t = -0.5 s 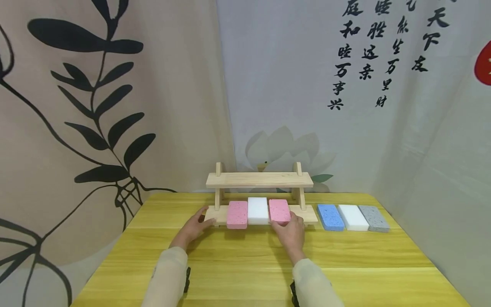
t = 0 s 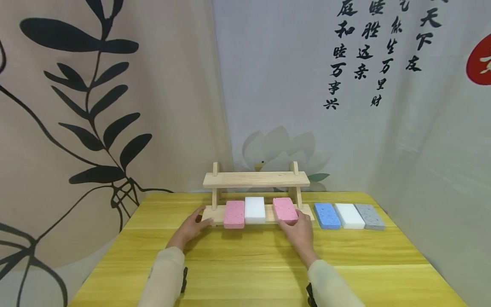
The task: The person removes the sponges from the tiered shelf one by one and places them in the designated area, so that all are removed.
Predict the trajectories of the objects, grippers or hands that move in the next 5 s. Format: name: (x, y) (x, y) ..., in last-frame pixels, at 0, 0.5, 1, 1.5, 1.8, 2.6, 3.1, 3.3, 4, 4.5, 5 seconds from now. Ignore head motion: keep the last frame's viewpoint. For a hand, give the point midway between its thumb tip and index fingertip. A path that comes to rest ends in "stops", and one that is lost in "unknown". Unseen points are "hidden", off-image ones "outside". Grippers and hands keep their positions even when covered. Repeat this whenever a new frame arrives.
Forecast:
pink sponge: (285, 210) (301, 213) (317, 219) (334, 227) (339, 233) (341, 241) (338, 244) (338, 244) (334, 240) stops
right hand: (283, 215) (299, 218) (316, 224) (331, 233) (335, 237) (337, 243) (338, 244) (339, 242) (335, 230) (326, 225) (314, 219)

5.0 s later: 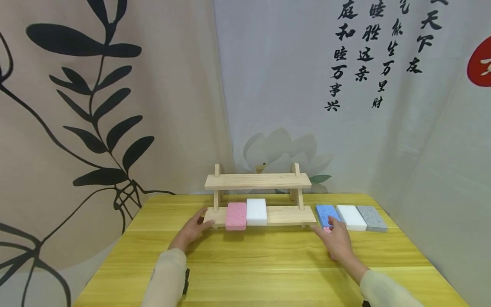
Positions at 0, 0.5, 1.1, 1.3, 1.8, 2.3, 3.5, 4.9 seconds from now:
white sponge: (256, 211) (256, 211) (256, 211) (256, 211) (256, 211) (256, 210) (259, 211) (283, 216)
right hand: (316, 221) (297, 212) (279, 210) (271, 210) (257, 211) (251, 213) (255, 214) (281, 219)

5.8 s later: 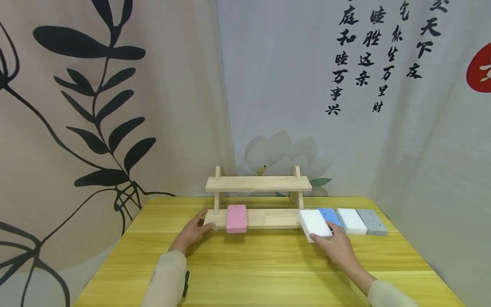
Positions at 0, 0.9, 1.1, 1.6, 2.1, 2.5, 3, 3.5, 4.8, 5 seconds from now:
white sponge: (315, 224) (349, 231) (355, 233) (366, 239) (367, 242) (367, 244) (365, 247) stops
right hand: (315, 227) (349, 235) (355, 237) (366, 241) (366, 245) (367, 247) (367, 248) (368, 245) (332, 222) (322, 218)

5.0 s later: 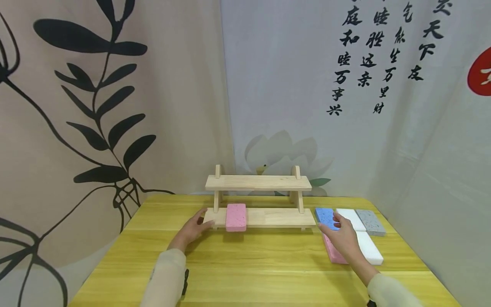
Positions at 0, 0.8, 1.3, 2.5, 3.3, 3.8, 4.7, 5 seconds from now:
pink sponge: (236, 217) (236, 217) (236, 217) (236, 215) (240, 215) (245, 216) (273, 219) (287, 221)
right hand: (322, 218) (282, 212) (261, 216) (232, 220) (237, 221) (243, 222) (272, 224) (287, 225)

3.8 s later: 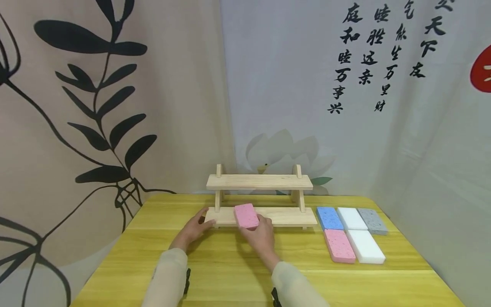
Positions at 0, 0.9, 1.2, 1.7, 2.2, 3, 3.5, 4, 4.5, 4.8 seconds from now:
pink sponge: (246, 216) (274, 219) (289, 220) (308, 223) (322, 222) (353, 223) (374, 226) (389, 233) (393, 238) (393, 242)
right hand: (244, 221) (273, 223) (288, 224) (308, 226) (322, 226) (352, 228) (373, 230) (388, 237) (392, 241) (393, 245)

